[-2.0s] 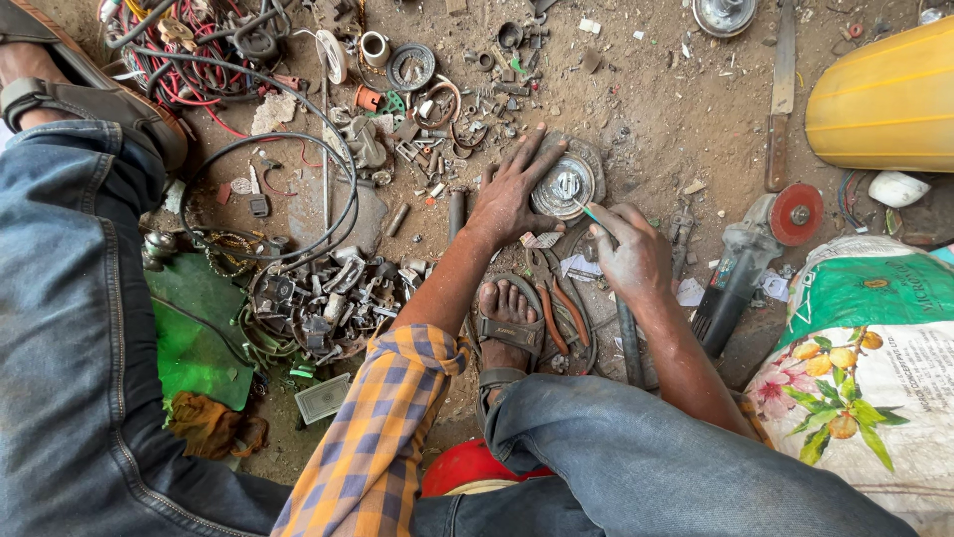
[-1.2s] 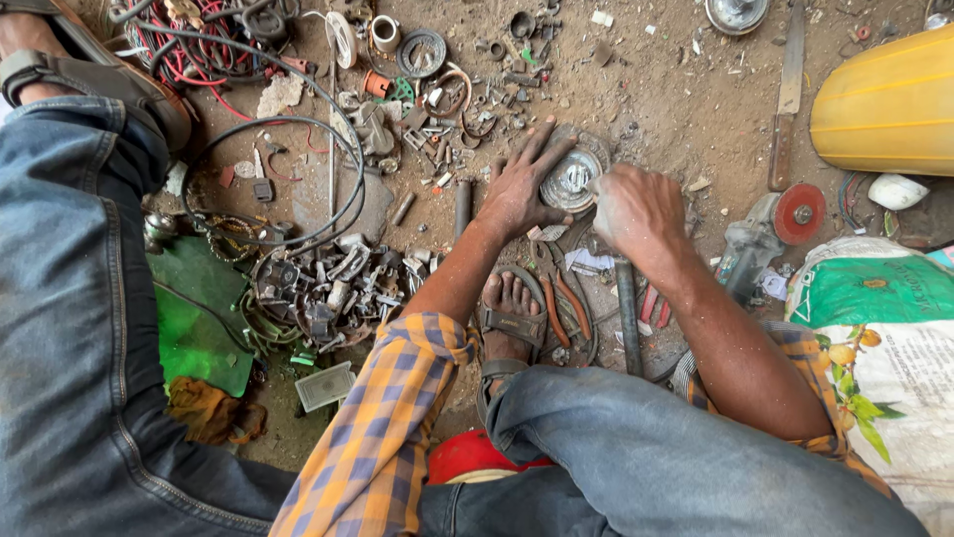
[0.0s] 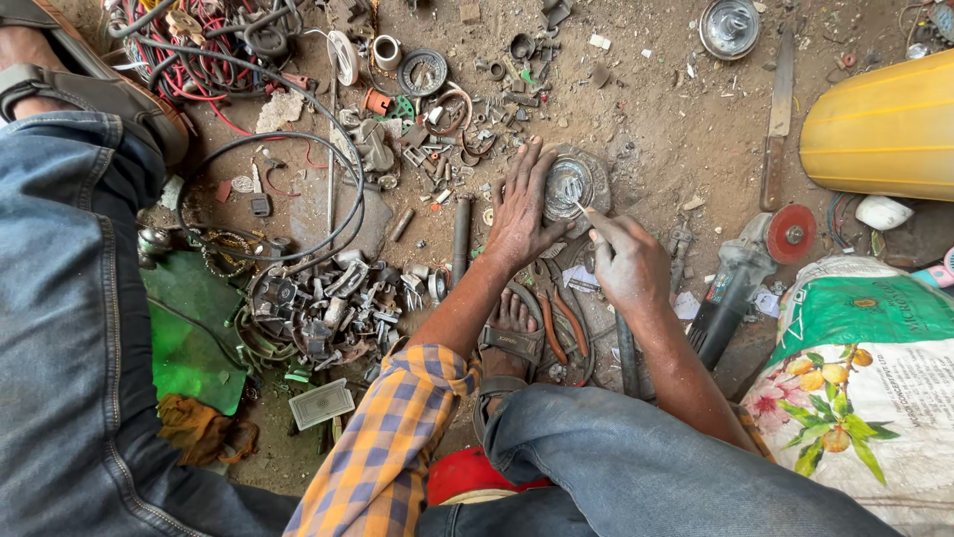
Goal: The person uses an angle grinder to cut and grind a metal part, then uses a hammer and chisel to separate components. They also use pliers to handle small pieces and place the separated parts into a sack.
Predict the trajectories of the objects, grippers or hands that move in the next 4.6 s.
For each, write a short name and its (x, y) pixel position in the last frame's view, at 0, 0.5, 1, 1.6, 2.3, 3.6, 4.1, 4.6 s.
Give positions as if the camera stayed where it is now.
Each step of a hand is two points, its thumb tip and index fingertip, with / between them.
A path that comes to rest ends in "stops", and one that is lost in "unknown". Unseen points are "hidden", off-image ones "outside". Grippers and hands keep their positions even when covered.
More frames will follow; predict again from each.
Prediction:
teal-handled screwdriver: (587, 213) hidden hidden hidden hidden hidden (593, 190) (555, 285)
left hand: (569, 232)/(552, 151) (568, 233)/(551, 150) (569, 234)/(550, 152) (566, 236)/(548, 152) (569, 228)/(548, 151) (568, 233)/(552, 148) (571, 237)/(552, 148) (489, 235)/(454, 199)
right hand: (594, 234)/(589, 213) (599, 217)/(588, 202) (598, 214)/(590, 204) (618, 210)/(606, 211) (603, 209)/(587, 201) (605, 217)/(590, 202) (603, 208)/(602, 184) (558, 293)/(567, 278)

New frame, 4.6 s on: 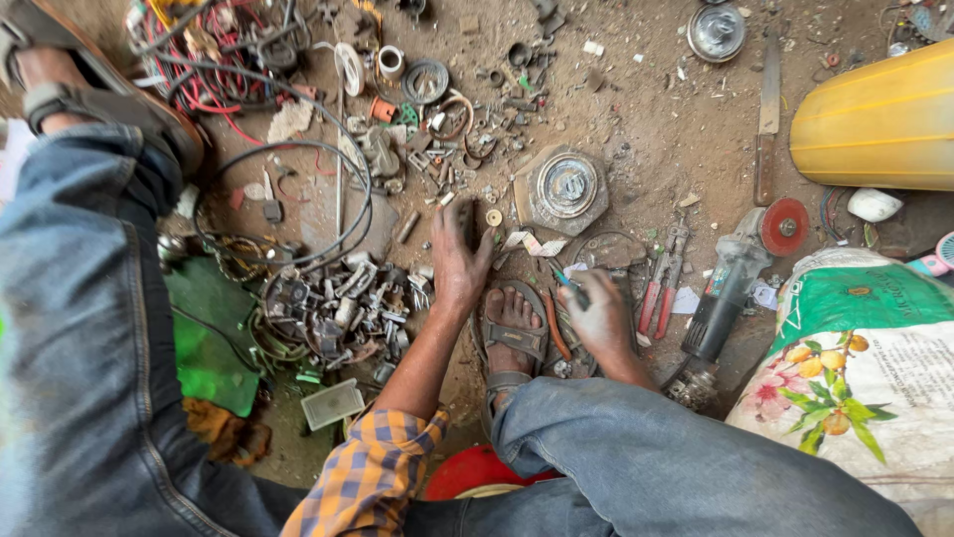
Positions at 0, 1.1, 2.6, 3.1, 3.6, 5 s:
round silver metal housing: (568, 183) (568, 183) (567, 167) (577, 174) (570, 176) (570, 161)
teal-handled screwdriver: (563, 280) (598, 262) stops
dark steel chisel rod: (465, 231) (670, 232) (602, 150) (596, 148) (687, 178) (660, 171)
left hand: (498, 232)/(464, 197) (572, 207)/(526, 144) (567, 155)/(557, 119) (592, 184)/(574, 111) (567, 233)/(555, 140) (548, 187)/(545, 135)
right hand: (567, 289)/(574, 274) (650, 237)/(661, 221) (595, 168)/(589, 157) (592, 174)/(589, 166) (678, 182)/(704, 163) (638, 179)/(664, 159)

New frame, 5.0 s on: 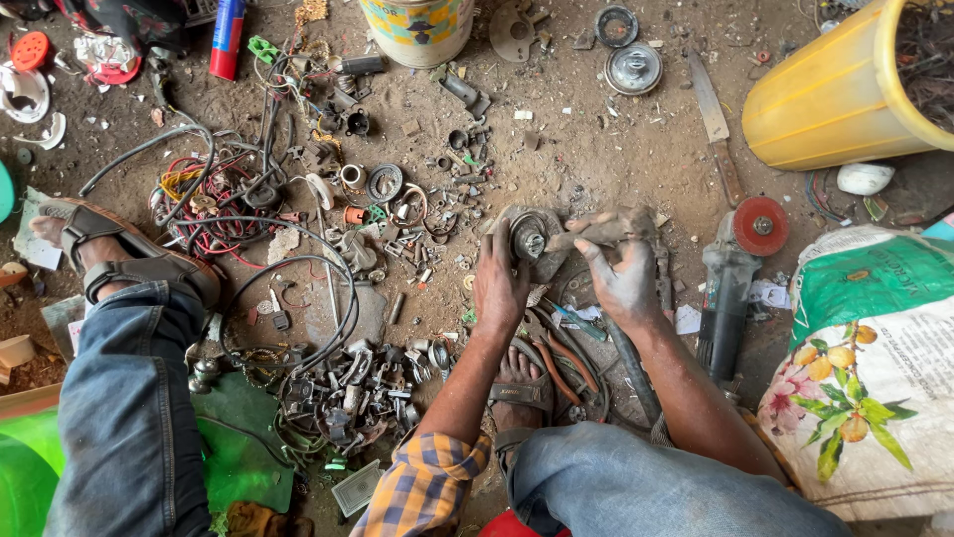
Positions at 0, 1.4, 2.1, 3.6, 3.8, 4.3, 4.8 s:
dark steel chisel rod: (599, 233) (574, 223) (579, 216) (491, 252) (503, 251) (509, 250) (468, 278)
heavy hammer with metal handle: (626, 352) (626, 352) (626, 352) (616, 333) (614, 335) (621, 327) (669, 262)
left hand: (519, 263)/(502, 222) (531, 218)/(529, 203) (581, 234)/(575, 179) (495, 261)/(490, 244) (510, 259)/(511, 252) (518, 257)/(525, 252) (471, 281)/(460, 270)
right hand: (583, 244)/(597, 223) (569, 241)/(569, 227) (576, 234)/(571, 215) (602, 329)/(618, 301) (602, 345)/(619, 315) (615, 328)/(614, 327) (646, 290)/(645, 267)

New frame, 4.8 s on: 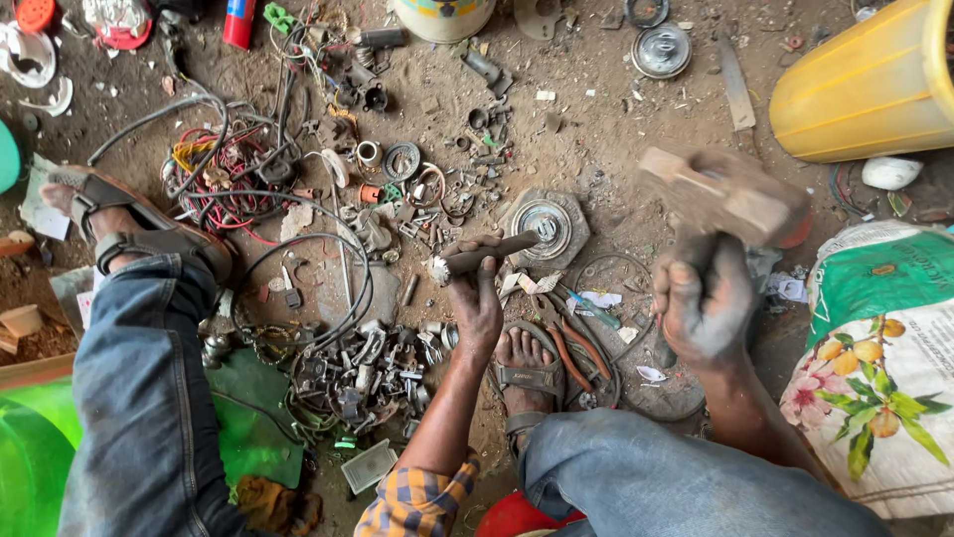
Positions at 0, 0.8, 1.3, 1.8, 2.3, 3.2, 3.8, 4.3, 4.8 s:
dark steel chisel rod: (486, 255) (500, 259) (503, 265) (505, 266) (460, 269) (484, 263) (466, 295) (474, 295) (473, 309)
heavy hammer with metal handle: (707, 239) (739, 228) (636, 269) (659, 260) (607, 303) stops
left hand: (489, 259)/(479, 247) (507, 260)/(504, 250) (513, 268)/(518, 262) (514, 269)/(514, 266) (473, 270)/(453, 250) (506, 293)/(497, 271) (514, 351)/(505, 330) (505, 372)/(494, 350) (501, 367)/(492, 350)
right hand: (677, 269)/(674, 246) (697, 264)/(688, 256) (629, 279)/(635, 296) (647, 272)/(649, 280) (609, 218)/(624, 215) (498, 89)/(498, 76) (382, 350)/(397, 350) (362, 365)/(358, 350) (553, 284)/(560, 266)

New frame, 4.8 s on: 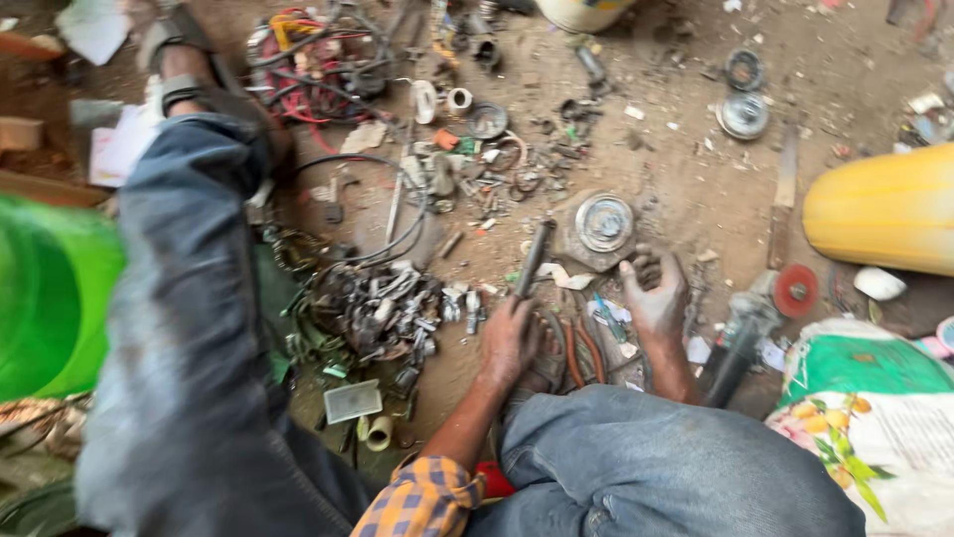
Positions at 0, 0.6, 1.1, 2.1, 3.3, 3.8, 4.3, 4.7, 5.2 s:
round silver metal housing: (604, 222) (604, 222) (613, 227) (614, 232) (475, 233) stops
dark steel chisel rod: (532, 263) (548, 257) (553, 256) (550, 255) (551, 255) (553, 257) (538, 260) stops
heavy hammer with metal handle: (654, 301) (654, 301) (654, 301) (654, 301) (654, 301) (672, 318) (845, 275) (667, 283) (670, 311)
left hand: (538, 323)/(536, 304) (554, 292)/(555, 278) (556, 285)/(557, 267) (559, 283)/(559, 264) (552, 281)/(552, 263) (547, 278)/(547, 259) (537, 268)/(537, 248) (510, 267)/(492, 245) (444, 259)/(424, 235)
right hand: (622, 265)/(636, 251) (653, 274)/(678, 245) (604, 257)/(657, 193) (610, 256)/(643, 205) (643, 270)/(690, 231) (659, 336)/(669, 339) (789, 325)/(827, 286) (658, 315)/(670, 291) (660, 338)/(683, 315)

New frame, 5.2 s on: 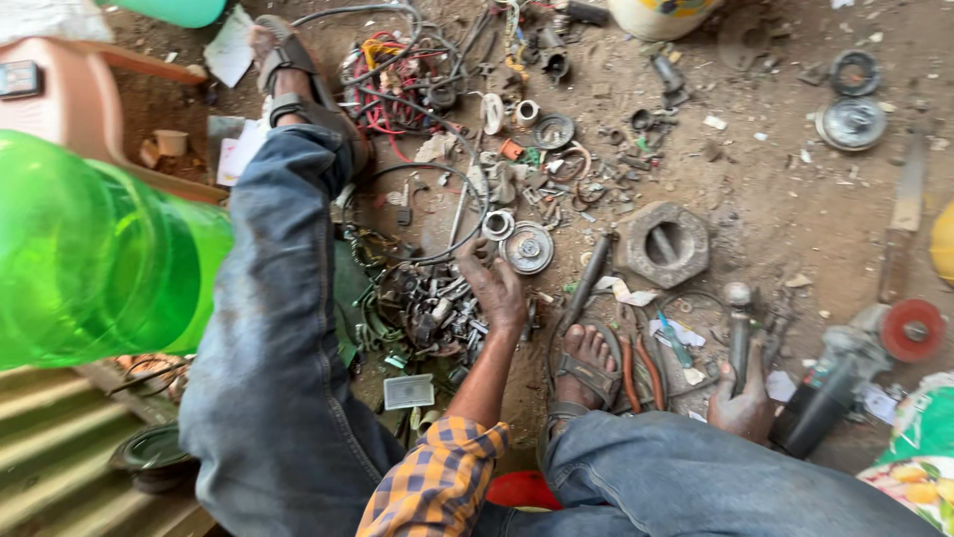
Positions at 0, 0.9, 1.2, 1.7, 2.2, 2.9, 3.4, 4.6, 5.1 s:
round silver metal housing: (526, 248) (526, 248) (526, 248) (526, 248) (526, 248) (526, 248) (526, 248) (552, 297) (566, 305)
small thin metal ring: hidden hidden hidden hidden hidden (610, 297) hidden (653, 131) (653, 131)
left hand: (498, 264)/(481, 239) (442, 180)/(439, 166) (425, 145)/(432, 137) (449, 136)/(442, 143) (411, 264)/(412, 256) (480, 307)/(474, 281) (511, 313)/(508, 290) (526, 300)/(539, 294) (537, 305)/(559, 306)
right hand: (725, 365)/(756, 342) (675, 306)/(686, 280) (667, 298)/(669, 270) (617, 295)/(616, 274) (538, 240)/(521, 226) (595, 297)/(602, 274) (644, 199)/(659, 165) (563, 336)/(586, 277) (562, 347)/(593, 275)

